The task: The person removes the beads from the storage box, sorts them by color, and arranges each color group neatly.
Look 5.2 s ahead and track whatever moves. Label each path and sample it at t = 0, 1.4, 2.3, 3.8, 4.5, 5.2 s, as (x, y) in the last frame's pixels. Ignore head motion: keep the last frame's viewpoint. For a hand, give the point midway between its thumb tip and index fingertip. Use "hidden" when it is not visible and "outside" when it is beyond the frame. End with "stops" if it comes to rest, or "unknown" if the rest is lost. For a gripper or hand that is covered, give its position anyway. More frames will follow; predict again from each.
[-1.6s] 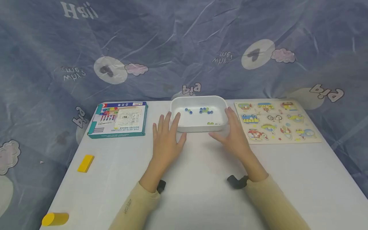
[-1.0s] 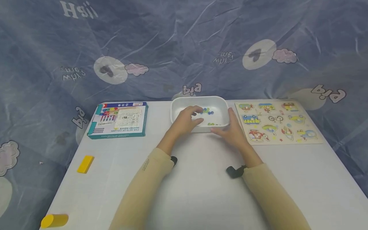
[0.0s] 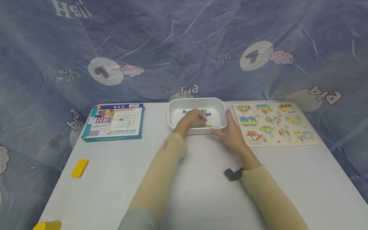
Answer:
green glass bead: (207, 125) (208, 117) (136, 138) (134, 149) stops
left hand: (210, 123) (213, 116) (140, 139) (139, 151) (137, 151) (171, 136)

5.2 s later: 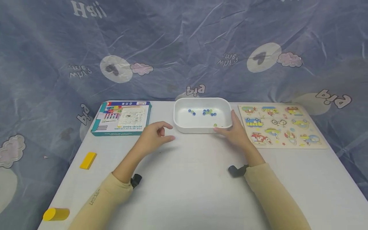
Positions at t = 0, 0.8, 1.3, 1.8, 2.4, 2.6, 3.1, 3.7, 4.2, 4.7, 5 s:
green glass bead: (215, 125) (215, 125) (215, 125) (215, 125) (215, 125) (216, 124) (218, 118) (214, 101) (167, 109) (149, 134) (148, 141)
left hand: (177, 134) (208, 118) (212, 115) (217, 119) (219, 123) (220, 124) (223, 118) (219, 103) (172, 111) (153, 136) (152, 142)

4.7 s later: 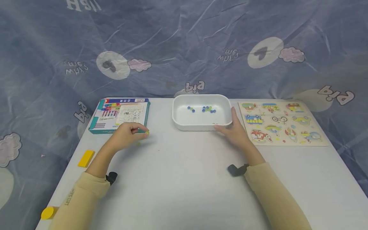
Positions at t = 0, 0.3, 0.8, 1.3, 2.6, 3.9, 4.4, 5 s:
green glass bead: (148, 132) (146, 140) (147, 143) (146, 143) hidden (145, 145) stops
left hand: (152, 134) (151, 141) (152, 145) (150, 145) (184, 125) (216, 124) (218, 124) (223, 123)

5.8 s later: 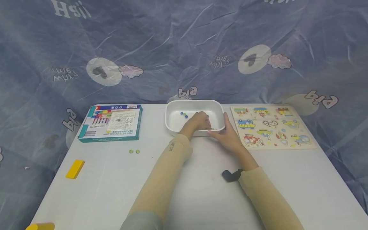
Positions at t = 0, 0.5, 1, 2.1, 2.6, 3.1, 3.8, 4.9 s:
green glass bead: hidden (215, 115) (211, 116) (146, 143) (146, 150) stops
left hand: (214, 128) (220, 116) (216, 116) (151, 145) (151, 151) (150, 153) (158, 143) (208, 120)

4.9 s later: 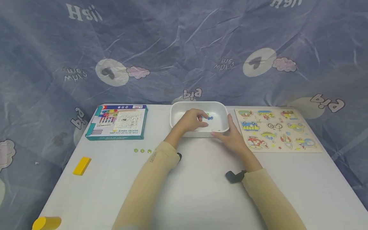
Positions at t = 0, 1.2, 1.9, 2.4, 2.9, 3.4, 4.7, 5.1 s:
blue glass bead: hidden hidden (219, 129) (221, 117) (200, 105) (147, 135) (128, 170) (129, 171)
left hand: (212, 121) (218, 132) (221, 130) (225, 118) (204, 108) (151, 136) (133, 173) (133, 171)

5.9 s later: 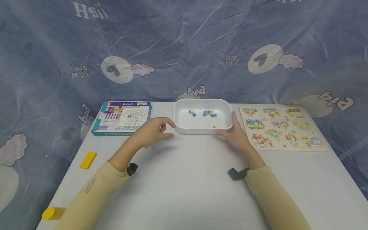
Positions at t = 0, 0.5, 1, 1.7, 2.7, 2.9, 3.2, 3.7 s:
green glass bead: (214, 127) (214, 127) (214, 127) (215, 126) (215, 115) (207, 113) (181, 119) (160, 139)
left hand: (178, 133) (210, 120) (218, 125) (217, 129) (221, 116) (210, 114) (185, 121) (165, 141)

